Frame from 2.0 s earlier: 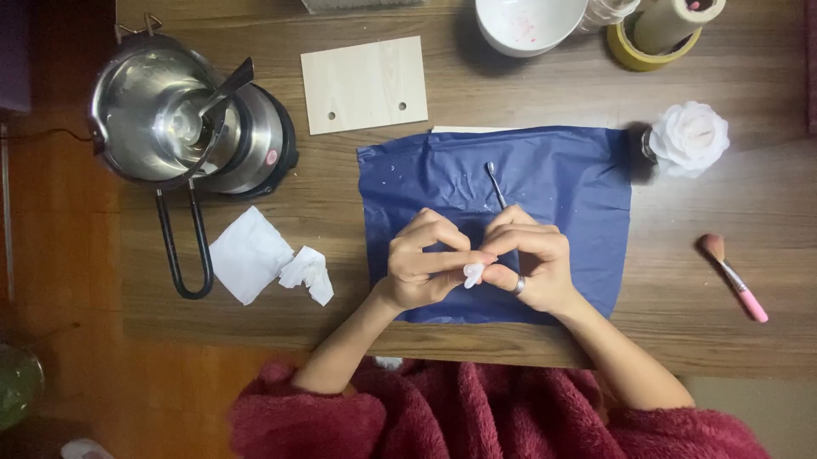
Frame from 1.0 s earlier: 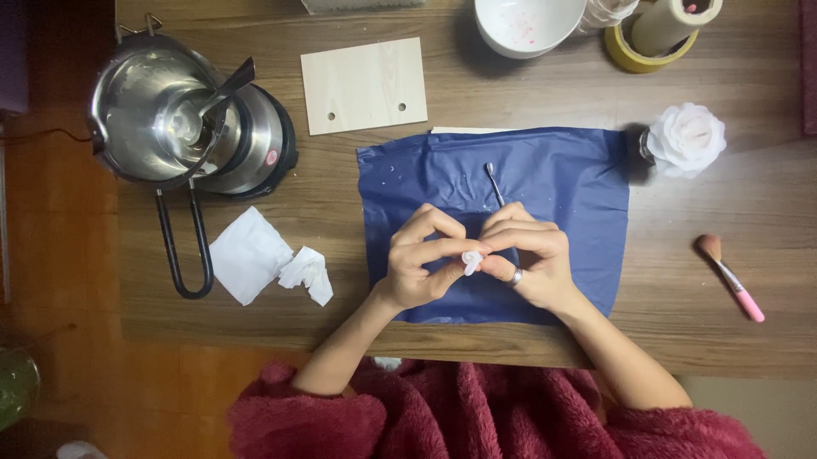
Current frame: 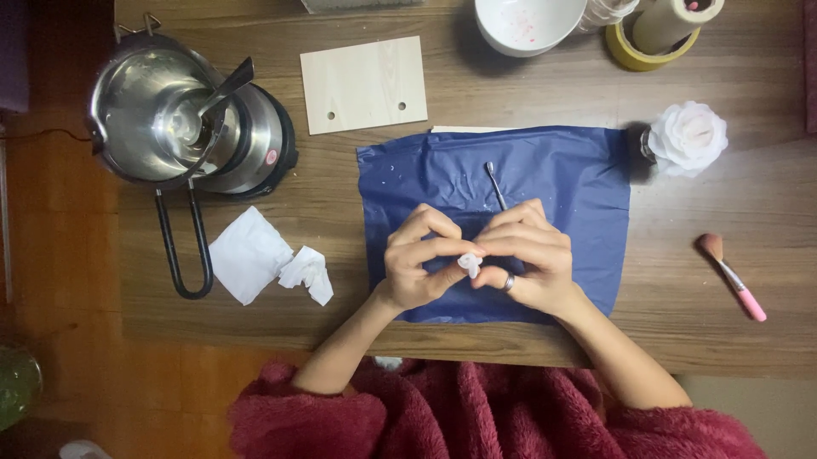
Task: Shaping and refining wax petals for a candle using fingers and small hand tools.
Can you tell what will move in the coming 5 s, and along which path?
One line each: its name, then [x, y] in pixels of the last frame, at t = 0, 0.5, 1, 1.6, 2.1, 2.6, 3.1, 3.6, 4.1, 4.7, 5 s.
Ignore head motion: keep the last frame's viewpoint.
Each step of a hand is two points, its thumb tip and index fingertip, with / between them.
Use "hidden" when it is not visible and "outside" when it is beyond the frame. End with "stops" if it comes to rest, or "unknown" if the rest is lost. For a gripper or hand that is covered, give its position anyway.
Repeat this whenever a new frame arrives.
small white wax petal bud: [470, 264] [468, 264] [472, 261] [473, 277] [474, 277] [473, 268] [473, 273] [466, 264] [466, 264] [456, 247] [438, 200]
left hand: [479, 264]/[479, 251] [480, 260]/[483, 252] [477, 252]/[486, 246] [488, 268]/[493, 258] [493, 276]/[496, 260] [484, 260]/[487, 255] [484, 266]/[488, 260] [479, 263]/[480, 253] [484, 269]/[483, 256] [476, 254]/[475, 248] [448, 209]/[461, 208]
right hand: [469, 276]/[472, 254] [481, 258]/[480, 252] [482, 255]/[481, 246] [485, 271]/[483, 253] [487, 267]/[484, 256] [481, 265]/[482, 251] [483, 268]/[481, 254] [480, 272]/[474, 255] [482, 262]/[475, 261] [482, 255]/[470, 248] [529, 196]/[530, 200]

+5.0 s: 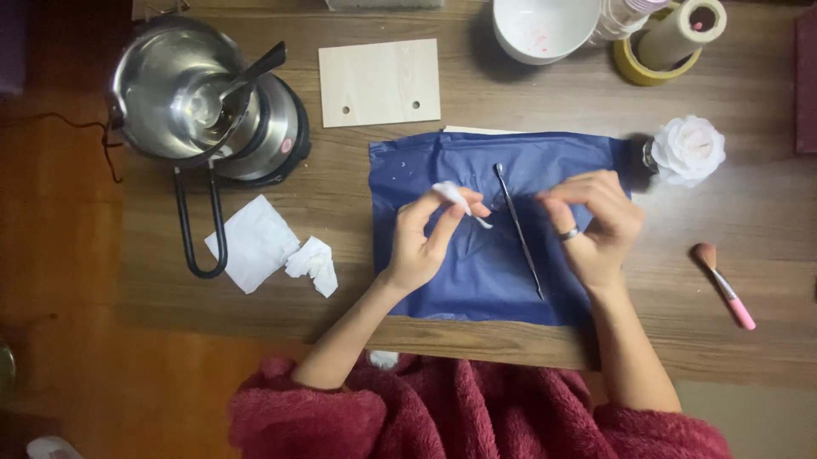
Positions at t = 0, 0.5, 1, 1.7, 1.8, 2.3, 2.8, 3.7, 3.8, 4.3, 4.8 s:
small white wax petal bud: [453, 195] [457, 179] [482, 196] [490, 205] [489, 205] [492, 206] [494, 212] [496, 230] [499, 230] [500, 233] [488, 238]
long metal spoon: [237, 83] [237, 83] [237, 83] [237, 83] [237, 83] [237, 83] [237, 83] [237, 83] [237, 83] [238, 92] [210, 70]
thin double-ended metal sculpting tool: [520, 231] [520, 231] [520, 231] [549, 233] stops
left hand: [463, 204]/[475, 204] [446, 192]/[450, 189] [465, 208]/[478, 191] [478, 217]/[491, 196] [479, 216]/[491, 197] [479, 216]/[492, 194] [480, 220]/[496, 197] [466, 240]/[501, 235] [475, 240]/[505, 234] [489, 241]/[505, 226] [477, 246]/[489, 236]
right hand: [541, 195]/[541, 200] [481, 213]/[493, 201] [496, 218]/[496, 207] [544, 225]/[529, 193] [527, 235]/[522, 207] [487, 307]/[484, 265] [486, 304]/[484, 263] [478, 204]/[479, 200] [400, 147]/[392, 96] [279, 35]/[270, 44] [254, 12]/[244, 21]

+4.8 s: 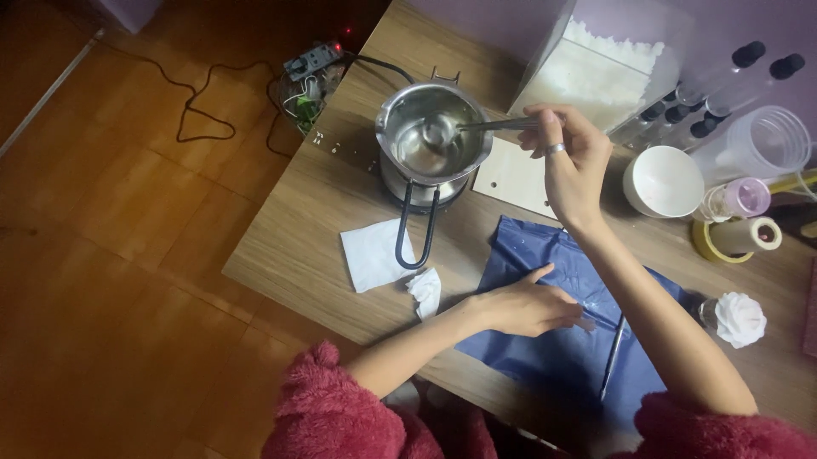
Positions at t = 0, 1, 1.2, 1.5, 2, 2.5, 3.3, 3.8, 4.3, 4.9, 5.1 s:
long metal spoon: [485, 126] [516, 130] [579, 143] [699, 244] [663, 328] [639, 326] stops
left hand: [577, 326]/[581, 322] [576, 320]/[584, 318] [553, 314]/[594, 328] [562, 324]/[571, 322] [571, 319]/[565, 320] stops
right hand: [546, 110]/[525, 109] [586, 131]/[566, 127] [667, 152]/[646, 147] [791, 265]/[768, 259] [728, 350]/[709, 342] [701, 348]/[681, 339] stops

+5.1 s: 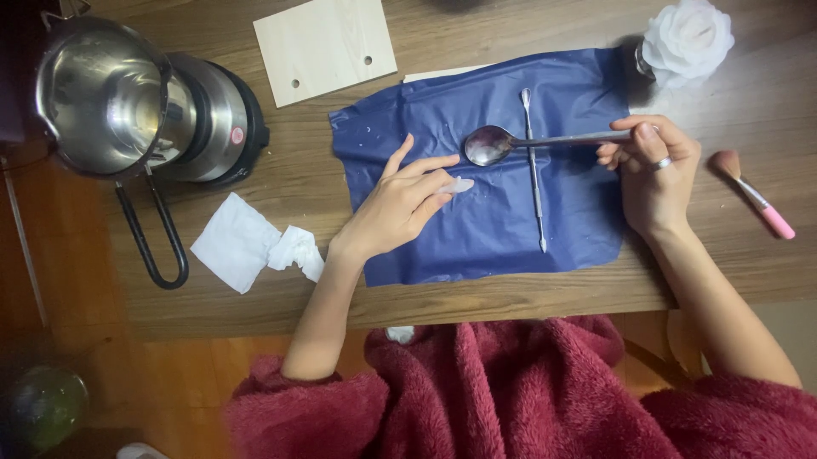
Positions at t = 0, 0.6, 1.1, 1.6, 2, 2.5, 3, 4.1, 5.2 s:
long metal spoon: [554, 140] [554, 140] [557, 138] [570, 77] [327, 46] [134, 78] [140, 83] stops
left hand: [448, 193]/[452, 194] [448, 194]/[450, 195] [448, 193]/[452, 194] [450, 195]/[458, 186] [456, 196]/[483, 182] [444, 192]/[458, 195] [450, 194]/[479, 179] [452, 204]/[461, 195] [448, 197]/[446, 193]
right hand: [638, 125]/[617, 126] [639, 127]/[618, 125] [643, 124]/[621, 125] [696, 40]/[665, 52] outside [153, 17]/[149, 24] [159, 28]/[176, 13] [500, 208]/[493, 130] [500, 207]/[497, 127]

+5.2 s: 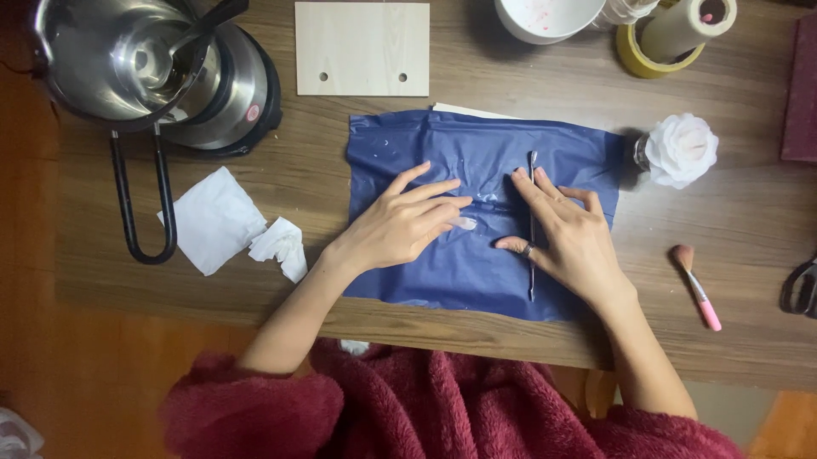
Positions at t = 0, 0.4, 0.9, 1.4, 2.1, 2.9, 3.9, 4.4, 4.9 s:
small white wax petal bud: [463, 223] [458, 216] [460, 223] [448, 206] [456, 198] stops
thin double-ended metal sculpting tool: [532, 227] [532, 227] [532, 227] [532, 227] [598, 195] [646, 210] [653, 217] [666, 218] [668, 218]
left hand: [457, 228]/[454, 222] [452, 220]/[447, 216] [446, 219]/[451, 221] [447, 215]/[437, 211] [458, 225]/[445, 196] stops
right hand: [498, 246]/[516, 174] [503, 244]/[519, 175] [623, 208]/[632, 217] [526, 233]/[545, 237] [594, 210]/[594, 215] [600, 213]/[619, 216] [615, 213]/[621, 222] [624, 211]/[632, 218] [626, 211]/[633, 217]

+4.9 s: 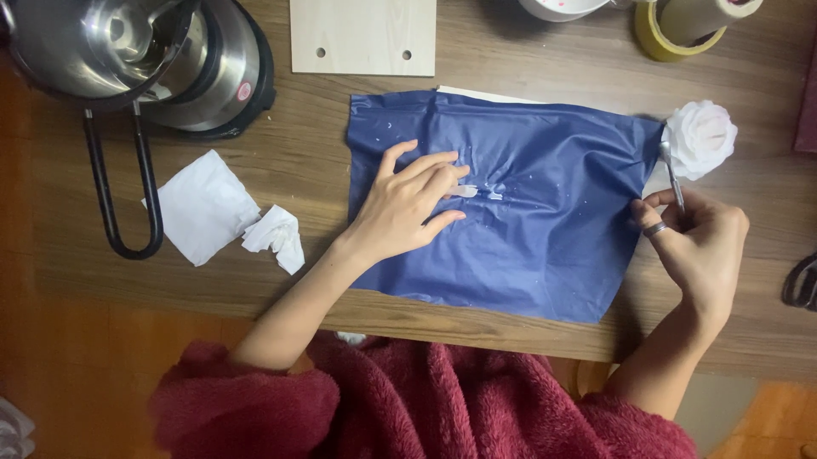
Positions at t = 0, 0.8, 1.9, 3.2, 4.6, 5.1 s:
thin double-ended metal sculpting tool: [683, 212] [687, 213] [690, 213] [695, 214] [669, 196] [659, 213]
right hand: [639, 204]/[646, 210] [641, 203]/[649, 212] [644, 202]/[654, 212] [648, 203]/[655, 212] [651, 181]/[646, 195] [597, 214]/[627, 189]

